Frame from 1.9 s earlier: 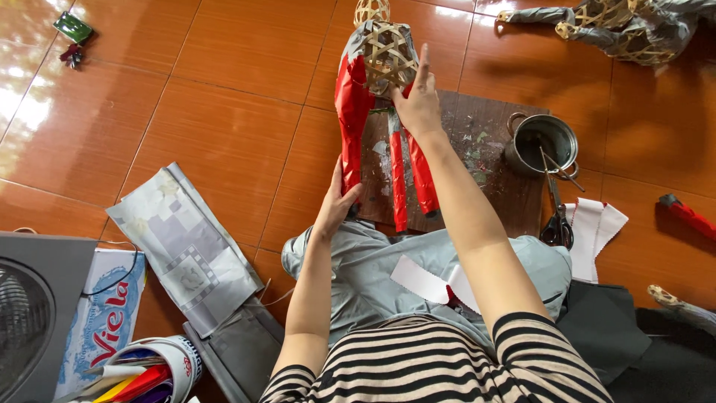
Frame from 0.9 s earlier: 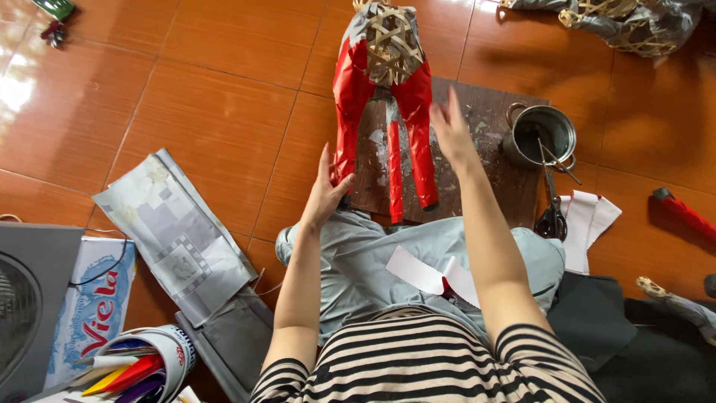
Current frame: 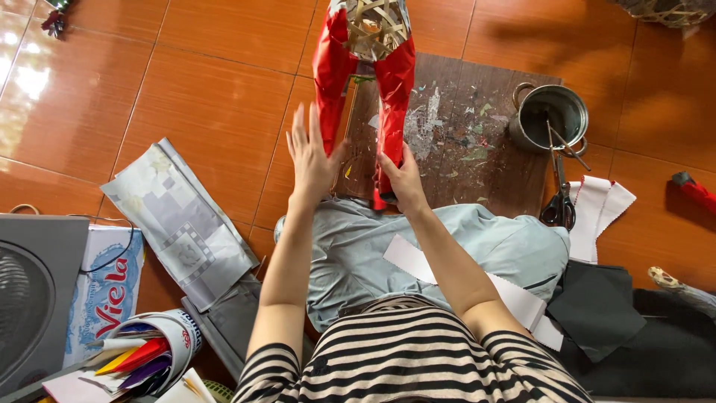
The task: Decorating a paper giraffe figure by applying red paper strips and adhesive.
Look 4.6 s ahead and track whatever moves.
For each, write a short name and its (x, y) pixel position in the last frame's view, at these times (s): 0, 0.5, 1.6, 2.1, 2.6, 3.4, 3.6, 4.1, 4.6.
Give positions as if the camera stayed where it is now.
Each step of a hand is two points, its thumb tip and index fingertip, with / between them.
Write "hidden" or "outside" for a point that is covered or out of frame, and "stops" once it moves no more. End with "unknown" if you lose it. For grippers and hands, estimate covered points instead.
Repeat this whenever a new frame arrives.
bamboo giraffe figure with red legs: (365, 62) (364, 61) (388, 149) (373, 154) (371, 157) (380, 163) (384, 160) (413, 124) (427, 82)
left hand: (347, 142)/(309, 106) (340, 70)/(312, 27) (351, 172)/(353, 165) (357, 185)/(358, 175) (293, 174)/(297, 162) (353, 189)/(356, 177) (351, 192)/(353, 177) (365, 175)/(358, 155) (373, 166)/(368, 144)
right hand: (381, 153)/(386, 140) (380, 152)/(391, 132) (418, 180)/(408, 176) (424, 170)/(407, 162) (390, 197)/(387, 185) (407, 197)/(419, 174) (413, 198)/(424, 174) (420, 204)/(429, 178) (411, 184)/(416, 170)

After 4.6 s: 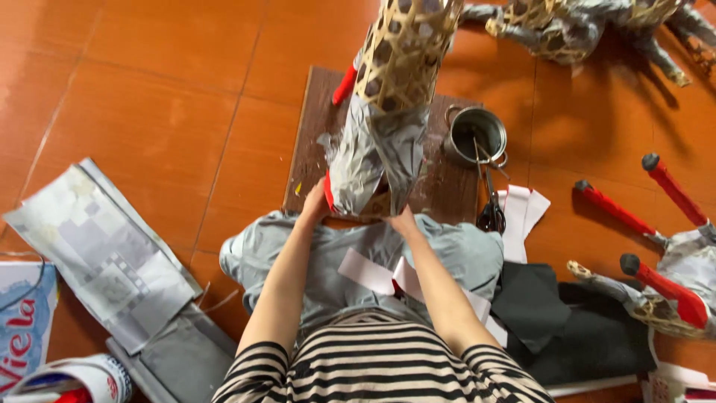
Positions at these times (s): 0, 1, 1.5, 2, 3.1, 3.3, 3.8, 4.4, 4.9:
bamboo giraffe figure with red legs: (386, 118) (389, 86) (394, 92) (370, 144) (281, 111) (209, 118) (160, 180) (160, 154) (166, 149)
left hand: (341, 194)/(335, 174) (331, 172)/(336, 164) (334, 163)/(344, 169) (334, 187)/(325, 170) (242, 181)/(233, 165) (212, 232)/(204, 223) (198, 267)/(186, 258) (147, 202)/(74, 193) (174, 180)/(83, 152)

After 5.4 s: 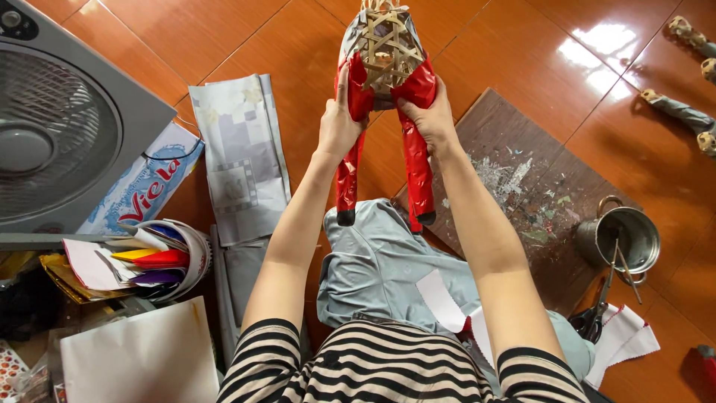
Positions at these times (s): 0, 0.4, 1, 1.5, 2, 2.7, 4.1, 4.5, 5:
bamboo giraffe figure with red legs: (384, 90) (386, 85) (390, 88) (386, 87) (347, 94) stops
red paper strip with white back: hidden hidden hidden hidden hidden (594, 337) (467, 266) (475, 255) (473, 264)
left hand: (367, 120)/(341, 66) (365, 118)/(344, 68) (376, 120)/(313, 77) (358, 174)/(334, 124) (314, 197)/(325, 211) (420, 261)/(421, 262) (463, 263)/(468, 252) (466, 252)/(473, 238) (473, 253)/(486, 231)
right hand: (396, 98)/(427, 70) (400, 89)/(426, 67) (409, 142)/(457, 103) (393, 186)/(424, 151) (448, 262)/(457, 247) (597, 338)/(600, 335) outside outside outside

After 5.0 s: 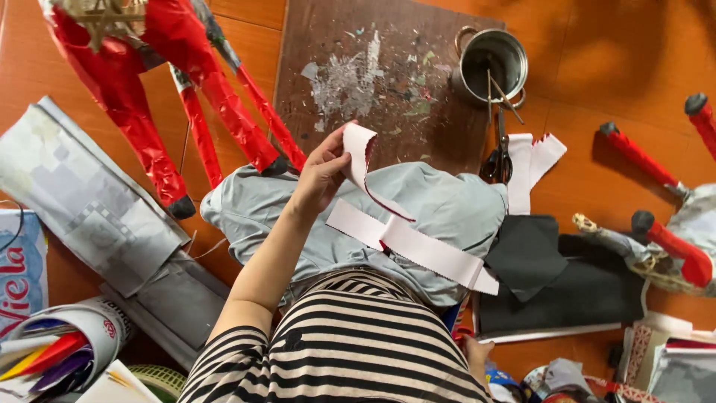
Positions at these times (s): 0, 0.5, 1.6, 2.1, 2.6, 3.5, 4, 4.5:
red-handled scissors: (462, 336) (476, 332) (412, 258) (411, 256) (401, 241) (379, 241) (397, 242) (396, 243)
red paper strip with white back: (360, 162) (355, 172) (359, 172) (350, 169) (367, 199) (350, 173) (331, 204) (330, 203)
left hand: (350, 153)/(354, 122) (345, 152)/(358, 132) (350, 177)/(350, 141) (340, 174)/(341, 138) (353, 198)/(366, 174) (335, 173)/(363, 186) (338, 185)/(353, 163) (342, 190)/(353, 170)
right hand: (473, 335)/(483, 336) (476, 351)/(490, 343) (437, 283)/(395, 266) (444, 275)/(395, 264) (437, 246)/(386, 250) (370, 226)/(374, 214) (402, 258)/(380, 239) (396, 256)/(379, 243)

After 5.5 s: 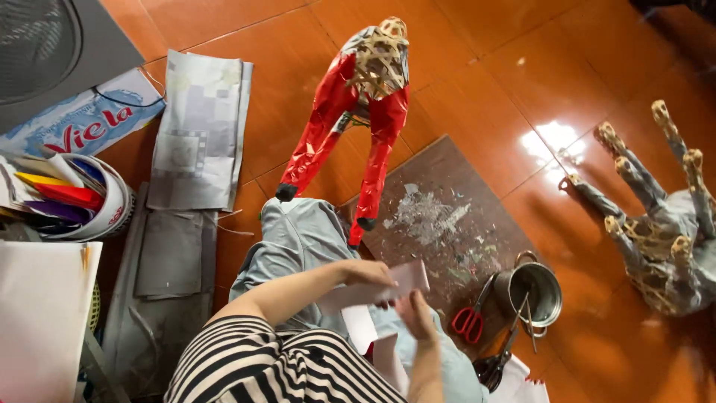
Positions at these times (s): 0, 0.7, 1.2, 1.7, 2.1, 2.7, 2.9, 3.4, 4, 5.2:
glue brush stick: (530, 325) (520, 319) (508, 323) (515, 314) (458, 270) (416, 240) (401, 260) (395, 272) (390, 303) (533, 340)
red paper strip with white back: (378, 288) (412, 272) (412, 258) (396, 249) (398, 243) (398, 248) (397, 247) (395, 253) (399, 257) (437, 298)
red paper strip with white back: hidden hidden hidden (429, 259) (442, 250) stops
left hand: (396, 285)/(394, 296) (387, 270)/(387, 269) (387, 256)/(387, 254) (371, 257)/(370, 252) (380, 258)/(377, 250) (381, 264)/(375, 262) (379, 263)/(376, 265) (377, 269)/(381, 273) (393, 250)/(400, 253) (411, 291)/(420, 262)
right hand: (408, 292)/(412, 274) (498, 329)/(517, 331) (503, 339)/(509, 338) (488, 329)/(477, 319) (440, 305)/(436, 297) (415, 272)/(420, 254) (403, 295)/(406, 275) (398, 306)/(402, 288) (392, 339)/(397, 321) (455, 310)/(455, 305)

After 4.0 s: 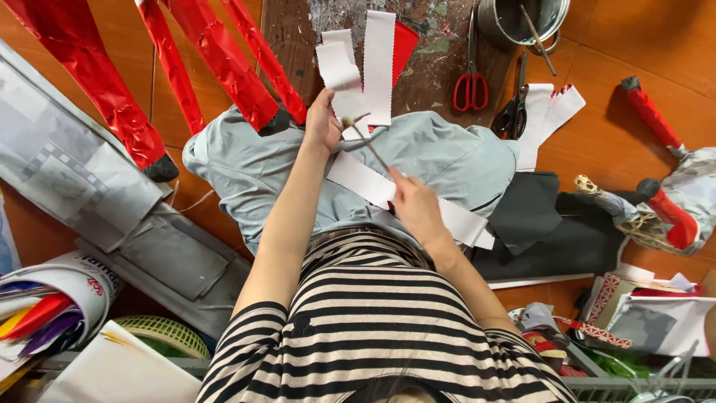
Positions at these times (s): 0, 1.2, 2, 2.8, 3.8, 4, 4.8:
bamboo giraffe figure with red legs: (151, 45) (151, 45) (151, 45) (151, 45) outside outside outside
glue brush stick: (371, 149) (532, 44) stops
red paper strip with white back: (345, 90) (397, 185) outside outside outside outside outside
left hand: (332, 91)/(342, 85) (376, 139)/(360, 99) outside outside outside outside outside
right hand: (396, 187)/(388, 169) (426, 144)/(422, 140) outside outside outside outside outside

